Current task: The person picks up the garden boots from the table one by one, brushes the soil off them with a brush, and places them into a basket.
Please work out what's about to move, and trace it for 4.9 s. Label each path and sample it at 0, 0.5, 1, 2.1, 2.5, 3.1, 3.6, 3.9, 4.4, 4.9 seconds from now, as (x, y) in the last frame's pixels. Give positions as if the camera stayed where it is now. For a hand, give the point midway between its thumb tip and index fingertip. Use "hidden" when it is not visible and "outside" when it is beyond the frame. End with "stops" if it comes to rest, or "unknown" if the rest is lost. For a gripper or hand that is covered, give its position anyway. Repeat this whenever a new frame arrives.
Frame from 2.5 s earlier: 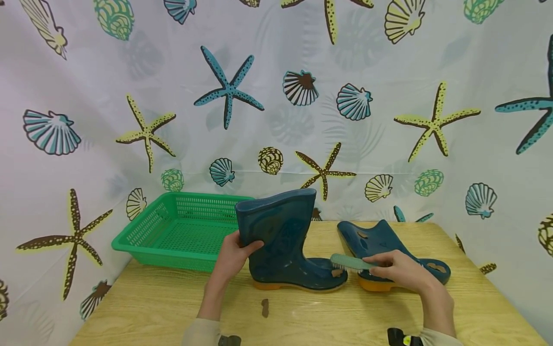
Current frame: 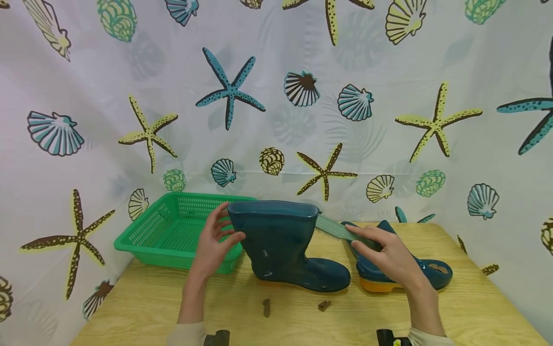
pale green scrub brush: (345, 233) (343, 233) (344, 232) (333, 238) (326, 240) (322, 240) (321, 240) (320, 240) (322, 237) (321, 235)
left hand: (240, 215) (239, 211) (272, 232) (292, 239) (291, 242) (293, 239) (291, 235) (290, 233) (288, 230) (285, 228)
right hand: (347, 232) (346, 231) (345, 230) (334, 237) (329, 240) (326, 241) (325, 241) (325, 241) (326, 238) (326, 236)

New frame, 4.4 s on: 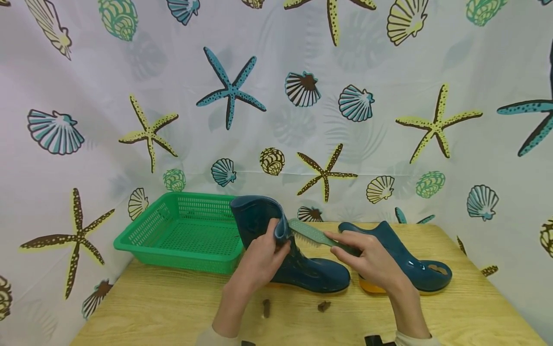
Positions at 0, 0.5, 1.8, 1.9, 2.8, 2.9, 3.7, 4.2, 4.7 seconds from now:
pale green scrub brush: (322, 237) (322, 236) (326, 244) (323, 245) (321, 253) (322, 253) (324, 248) (328, 235) (326, 226)
left hand: (288, 231) (286, 228) (272, 220) stops
right hand: (327, 239) (327, 237) (333, 241) (331, 244) (328, 250) (328, 250) (330, 246) (336, 235) (334, 229)

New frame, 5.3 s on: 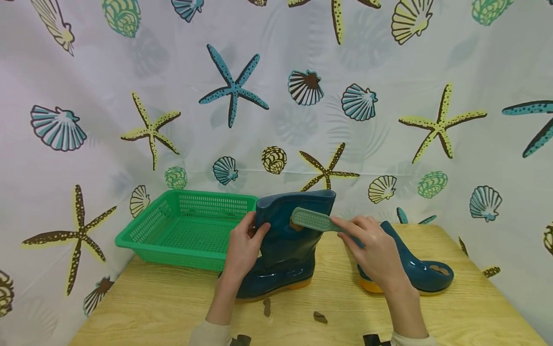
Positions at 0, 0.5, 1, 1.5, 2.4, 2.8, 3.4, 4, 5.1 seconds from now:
pale green scrub brush: (327, 224) (326, 227) (327, 225) (325, 225) (321, 219) (320, 225) (317, 231) (320, 224) (319, 229)

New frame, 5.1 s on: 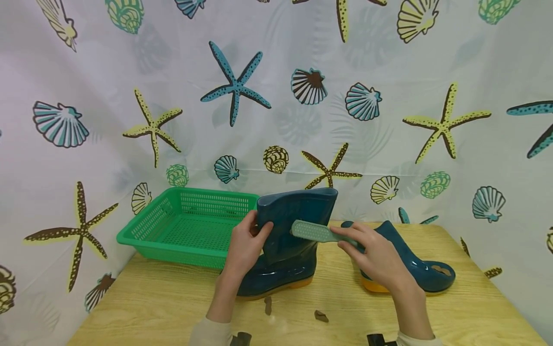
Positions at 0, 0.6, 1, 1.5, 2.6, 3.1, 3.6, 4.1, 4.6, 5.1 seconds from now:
dark blue rubber boot: (284, 248) (284, 248) (283, 248) (283, 248) (283, 248) (284, 247) (285, 247) (290, 248) (296, 248) (297, 237)
left hand: (274, 218) (274, 218) (274, 218) (273, 229) (272, 244) (272, 243) (272, 243) (273, 240) (278, 240) (274, 231)

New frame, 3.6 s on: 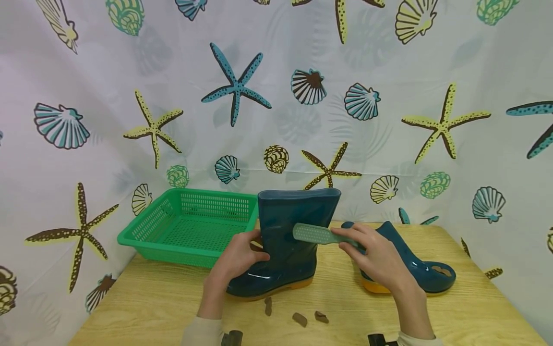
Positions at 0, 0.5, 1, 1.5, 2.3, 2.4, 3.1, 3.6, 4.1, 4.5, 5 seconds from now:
dark blue rubber boot: (285, 247) (291, 248) (297, 248) (298, 237) (263, 212) (252, 209) (208, 207) (199, 209) (195, 203) (206, 205) (214, 217)
left hand: (273, 243) (274, 240) (279, 240) (274, 231) (237, 208) (227, 206) (187, 208) (176, 208) (175, 205) (193, 213) (200, 216)

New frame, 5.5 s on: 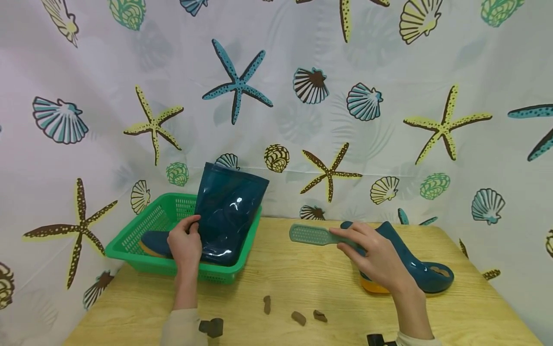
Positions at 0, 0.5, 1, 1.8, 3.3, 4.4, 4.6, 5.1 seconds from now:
pale green scrub brush: (326, 236) (326, 236) (326, 236) (340, 226) (355, 218) stops
left hand: (204, 217) (205, 216) (215, 217) (255, 218) (339, 239) (358, 249) (356, 251) (350, 254)
right hand: (334, 237) (333, 237) (334, 236) (348, 228) (362, 222) stops

